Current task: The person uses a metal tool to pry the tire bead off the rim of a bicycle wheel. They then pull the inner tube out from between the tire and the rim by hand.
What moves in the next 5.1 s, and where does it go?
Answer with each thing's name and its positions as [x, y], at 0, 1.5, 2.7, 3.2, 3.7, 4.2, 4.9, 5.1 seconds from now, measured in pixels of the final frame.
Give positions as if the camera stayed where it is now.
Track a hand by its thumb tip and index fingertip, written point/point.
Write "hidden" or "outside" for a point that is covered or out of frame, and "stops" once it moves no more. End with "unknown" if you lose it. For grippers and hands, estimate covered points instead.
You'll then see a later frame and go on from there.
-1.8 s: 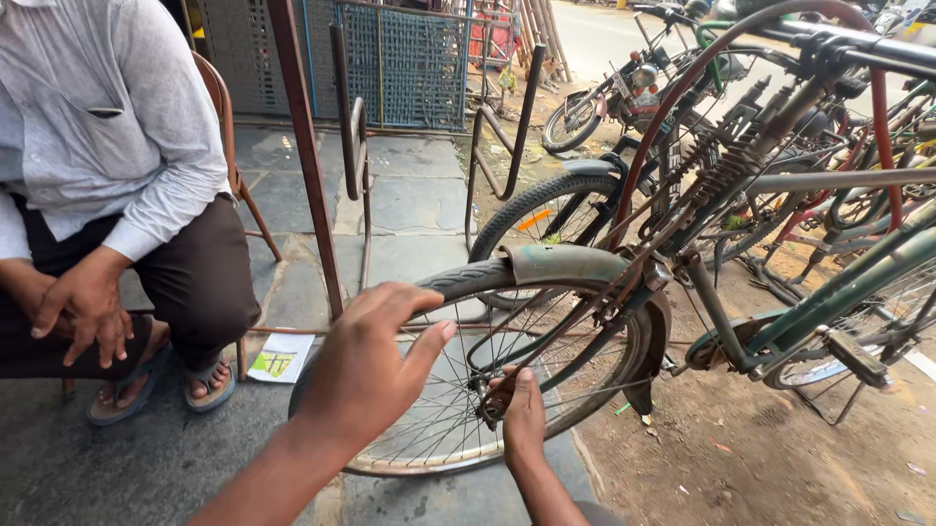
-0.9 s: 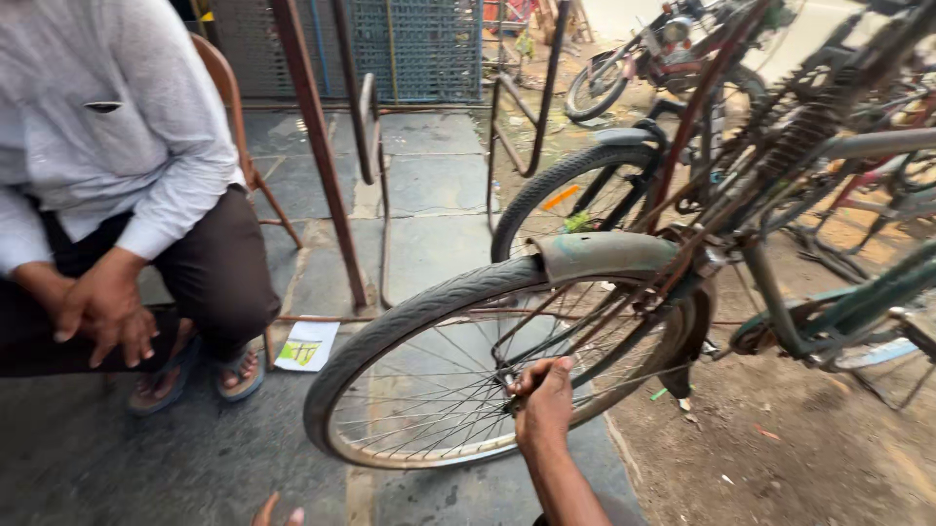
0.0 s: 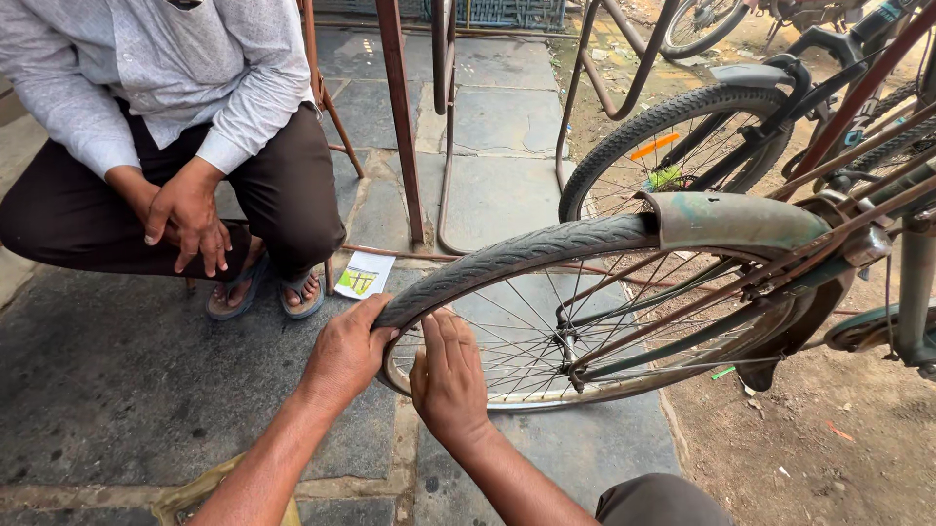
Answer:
bicycle front wheel with grey tire: [570, 324] [563, 352] [527, 328] [526, 310] [542, 331] [554, 329] stops
long metal tire lever: hidden hidden hidden [383, 499] outside stops
flat metal spanner lever: hidden hidden hidden [391, 492] [422, 519] stops
left hand: [394, 331]/[391, 304] [317, 413]/[313, 381] outside [381, 505]/[386, 500] [369, 369]/[342, 323] [378, 335]/[375, 296] stops
right hand: [425, 356]/[431, 318] [428, 340]/[433, 333] [436, 321]/[435, 313] [400, 317]/[407, 314] [394, 349]/[404, 334] [397, 333]/[401, 326] stops

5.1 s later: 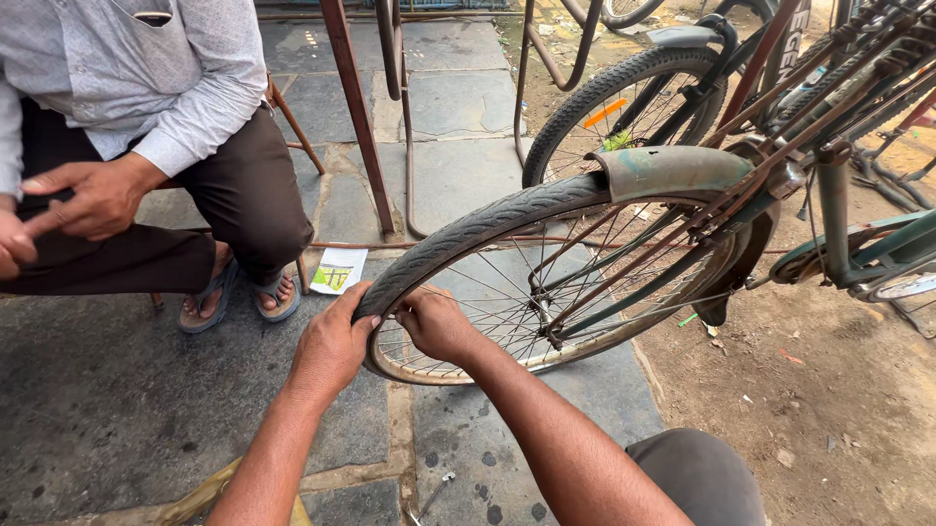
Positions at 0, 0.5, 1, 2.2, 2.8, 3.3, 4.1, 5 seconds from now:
left hand: [377, 317]/[367, 283] [381, 317]/[372, 281] [375, 365]/[362, 348] [394, 352]/[399, 330] [386, 334]/[394, 314] [380, 327]/[396, 303] [387, 320]/[402, 306] [384, 346]/[409, 331]
right hand: [394, 319]/[397, 311] [401, 326]/[406, 312] [401, 322]/[408, 312] [402, 316]/[401, 311] [404, 318]/[397, 309] [399, 334]/[396, 320] [403, 326]/[399, 313] [422, 322]/[417, 307]

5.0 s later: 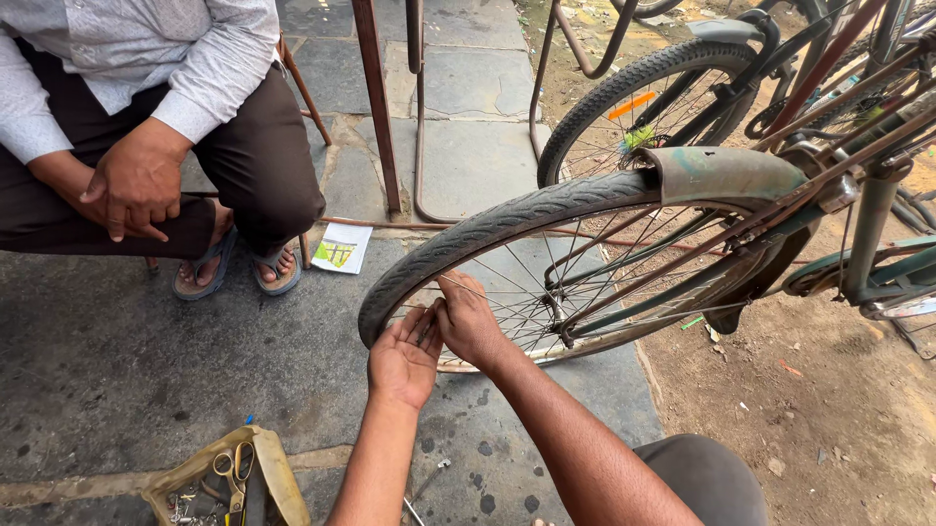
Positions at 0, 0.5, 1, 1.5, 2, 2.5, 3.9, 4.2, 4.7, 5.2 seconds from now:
bicycle front wheel with grey tire: [559, 292] [547, 270] [547, 270] [547, 270] [547, 270] [547, 270] [576, 300] [573, 295] [553, 296] [533, 312]
long metal tire lever: [414, 513] [414, 513] [414, 513] [417, 465] [446, 482] [482, 503] [580, 195] [394, 318] [415, 393] [430, 449]
flat metal spanner lever: [431, 476] [431, 476] [431, 476] [431, 476] [430, 471] [504, 464] [568, 369] [572, 367] [529, 413] [511, 226]
small metal valve piece: hidden [391, 421] [376, 441] [361, 460] stops
left hand: [396, 318]/[422, 305] [389, 421]/[393, 413] [374, 445]/[370, 432] [412, 470]/[407, 465] [407, 484]/[402, 479] [496, 477]/[491, 480] [654, 212]/[607, 203] [436, 310]/[412, 284] [404, 445]/[394, 454] [437, 456]/[433, 469]
right hand: [440, 299]/[436, 283] [555, 429]/[537, 402] [562, 450]/[562, 436] [551, 449]/[554, 434] [544, 456]/[546, 442] [526, 459]/[512, 430] [566, 343]/[560, 341] [569, 349]/[565, 345] [532, 404]/[525, 409] [485, 266]/[521, 212]

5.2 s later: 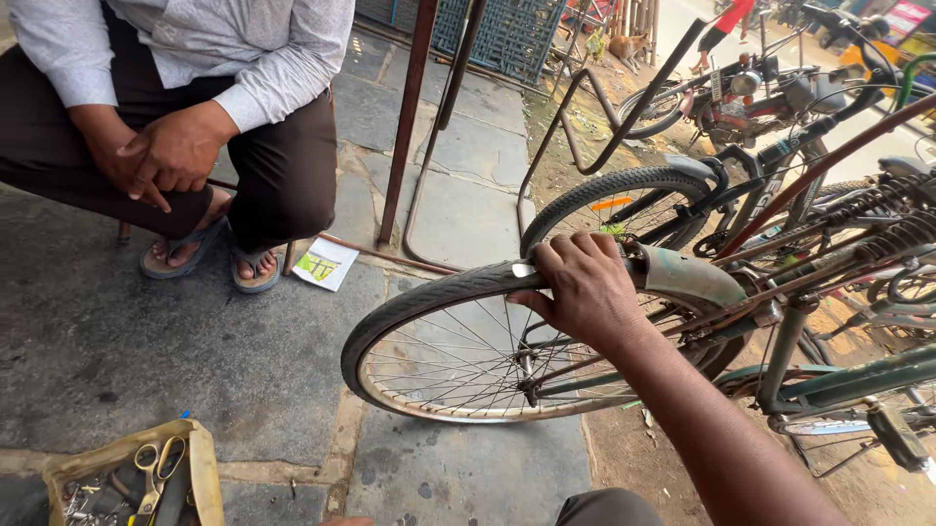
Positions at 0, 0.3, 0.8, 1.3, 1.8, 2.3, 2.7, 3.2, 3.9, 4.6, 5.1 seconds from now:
bicycle front wheel with grey tire: [526, 354] [530, 355] [527, 379] [526, 374] [530, 356] [539, 358] [549, 354] [540, 359] [541, 352] [540, 338] [537, 347]
long metal tire lever: [393, 471] [391, 506] [376, 339] [345, 379] [455, 326] [483, 324] [504, 323] [495, 353] [500, 351] [503, 366] [498, 326]
flat metal spanner lever: [529, 270] [536, 276] [546, 286] hidden hidden hidden [519, 255] [577, 262] [609, 300] [596, 307] [587, 312]
left hand: [389, 488]/[381, 502] [394, 492]/[387, 508] [410, 346]/[397, 328] [376, 406]/[347, 389] [446, 347]/[448, 341] [477, 318]/[473, 329] [517, 332]/[528, 344] [519, 324]/[517, 301] [518, 318]/[520, 305] [531, 334]/[530, 310] [518, 309]/[521, 325]
right hand: [505, 298]/[542, 260] [509, 290]/[554, 274] [522, 318]/[565, 288] [518, 316]/[562, 287] [496, 295]/[552, 279] [495, 289]/[548, 268] [505, 260]/[548, 264] [581, 259]/[575, 244] [645, 326]/[628, 308] [634, 284]/[610, 286] [614, 358]/[612, 318]

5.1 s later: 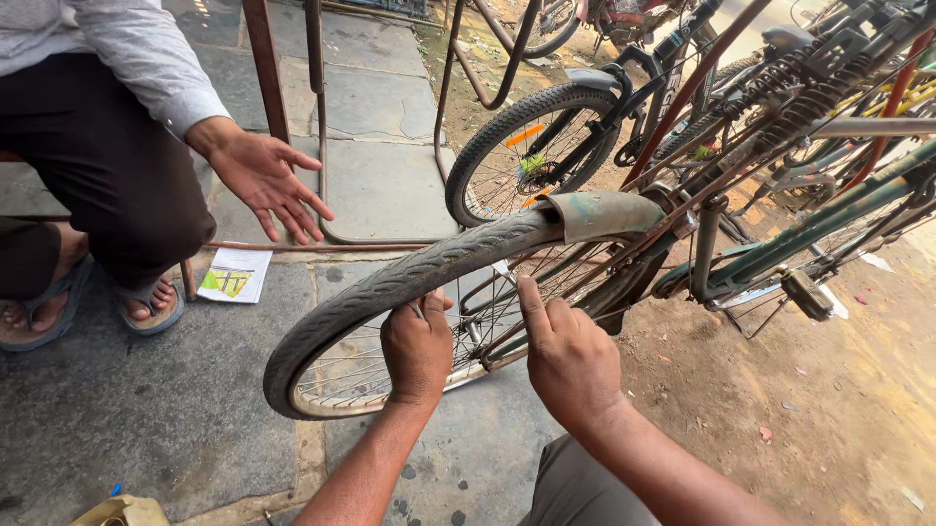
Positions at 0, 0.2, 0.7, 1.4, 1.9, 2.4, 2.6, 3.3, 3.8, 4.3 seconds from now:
bicycle front wheel with grey tire: [468, 321] [467, 324] [480, 329] [472, 319] [463, 317] [458, 301] [458, 299] [471, 321] [478, 316] [468, 316]
long metal tire lever: [420, 316] [420, 315] [422, 306] [432, 330] [430, 334] [429, 337] [434, 342] [422, 340] [424, 338] [423, 316]
flat metal spanner lever: [507, 278] [509, 288] [504, 298] [536, 261] [564, 227] [548, 205] hidden hidden hidden [503, 271]
left hand: [436, 292]/[444, 307] [439, 287]/[451, 302] [441, 281]/[451, 306] [442, 274]/[459, 274] [439, 277]/[459, 280] [445, 292]/[456, 300] [444, 292]/[457, 284] [436, 292]/[448, 282] [441, 281]/[451, 272] [441, 262]/[450, 274]
right hand: [543, 323]/[532, 282] [502, 301]/[501, 298] [516, 314]/[516, 333] [604, 226]/[579, 227] [575, 203]/[552, 219] [551, 190]/[547, 192] [562, 225]/[553, 228] [548, 213]/[551, 216] [562, 244]/[558, 246] [499, 272]/[489, 285]

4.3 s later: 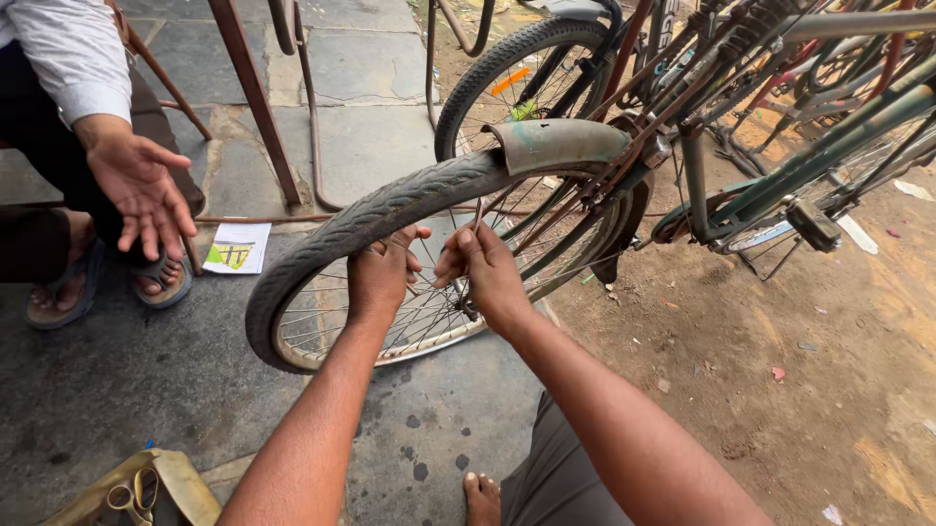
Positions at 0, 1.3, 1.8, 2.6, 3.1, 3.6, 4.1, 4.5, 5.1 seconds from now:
bicycle front wheel with grey tire: [446, 275] [453, 264] [460, 256] [457, 291] [444, 284] [428, 287] [427, 282] [442, 287] [453, 282]
long metal tire lever: [401, 278] [406, 276] [404, 271] [332, 356] [334, 345] [333, 355] [334, 351] [342, 360] [299, 361]
flat metal spanner lever: [477, 226] hidden [468, 344] [479, 369] [406, 235] [375, 216] [406, 249] [426, 270] [499, 220]
left hand: [413, 222]/[425, 234] [421, 219]/[425, 235] [410, 231]/[426, 222] [333, 321]/[338, 312] [334, 312]/[343, 300] [330, 319]/[339, 306] [338, 323]/[343, 307] [338, 327]/[343, 312] [313, 362]/[314, 358]
right hand: [472, 227]/[464, 241] [467, 400]/[460, 398] [467, 330]/[456, 323] [461, 377]/[465, 383] [425, 228]/[421, 230] [375, 183]/[383, 195] [411, 214]/[403, 214] [420, 289]/[419, 278] [529, 231]/[527, 226]

